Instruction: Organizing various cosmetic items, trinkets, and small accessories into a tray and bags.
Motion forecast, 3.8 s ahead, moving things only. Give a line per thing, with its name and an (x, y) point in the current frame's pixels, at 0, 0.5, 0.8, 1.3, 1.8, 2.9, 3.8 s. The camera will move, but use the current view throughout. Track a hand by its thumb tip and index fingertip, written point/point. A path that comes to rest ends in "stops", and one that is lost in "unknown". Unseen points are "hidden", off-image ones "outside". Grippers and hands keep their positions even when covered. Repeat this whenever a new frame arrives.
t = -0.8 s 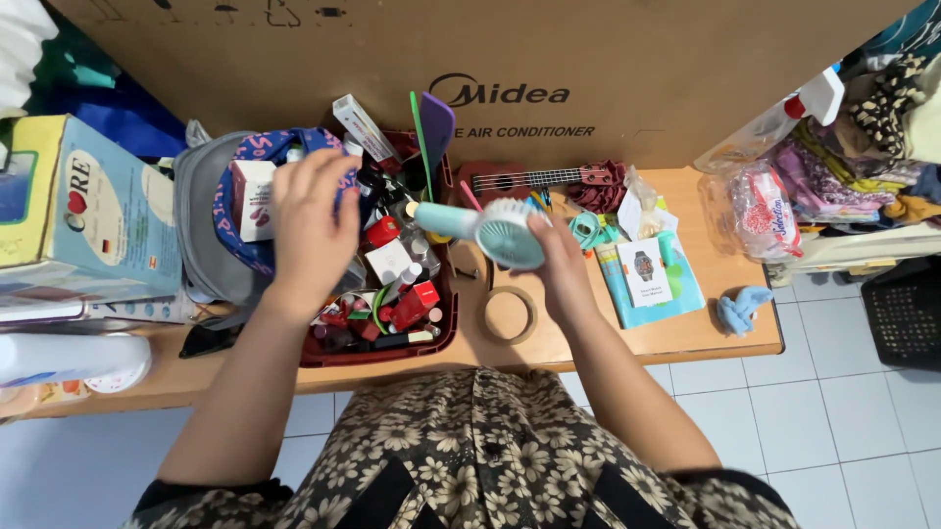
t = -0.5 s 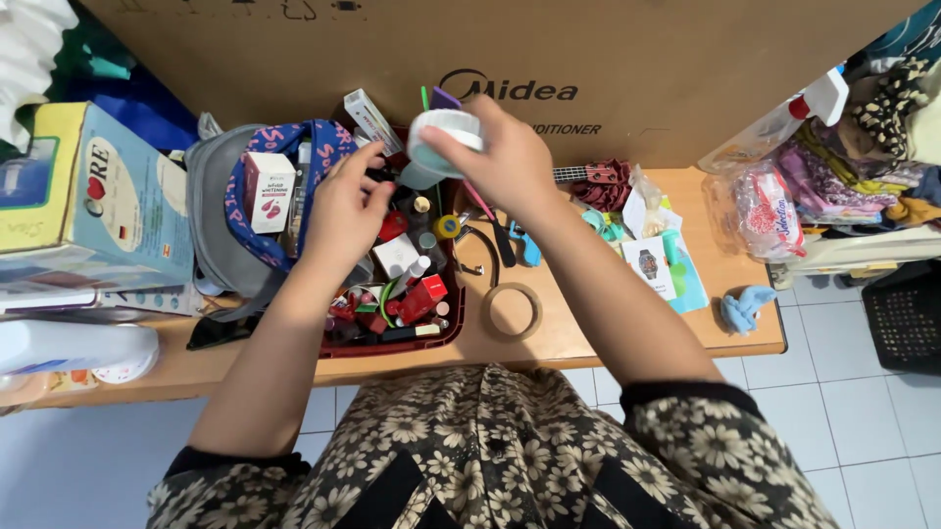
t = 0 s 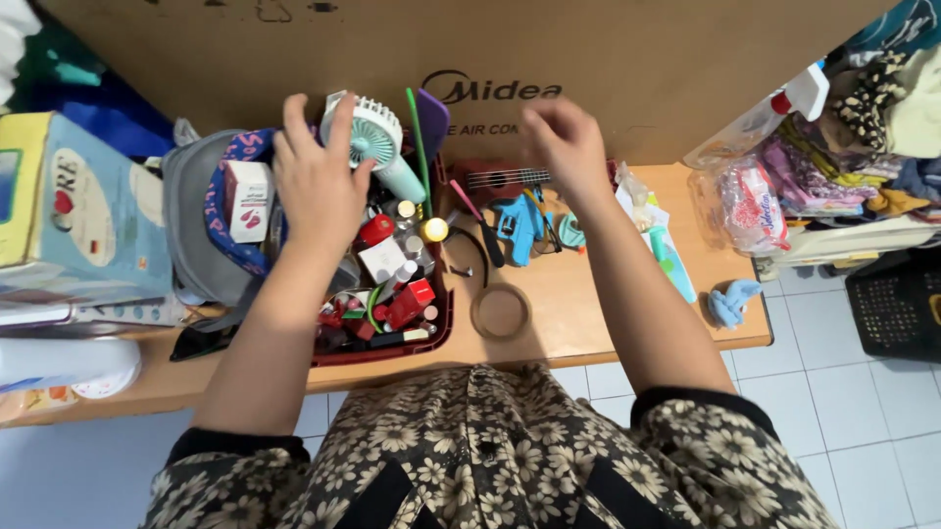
small maroon toy ukulele: (503, 179) (503, 179) (530, 176) (584, 116) (375, 417) (224, 403) (221, 388)
blue toy gun: (518, 225) (518, 225) (518, 225) (518, 225) (490, 202) (559, 161) (564, 242)
left hand: (370, 165)/(340, 90) (503, 194)/(509, 171) (516, 186)/(525, 173) (568, 157)/(563, 117) (381, 431)/(360, 387) (246, 404)/(259, 378) (242, 399)/(235, 372)
right hand: (527, 119)/(522, 122) (591, 318)/(583, 318) (610, 326)/(602, 322) (615, 231)/(612, 224) (502, 229)/(512, 188) (541, 166)/(563, 141) (578, 241)/(541, 208)

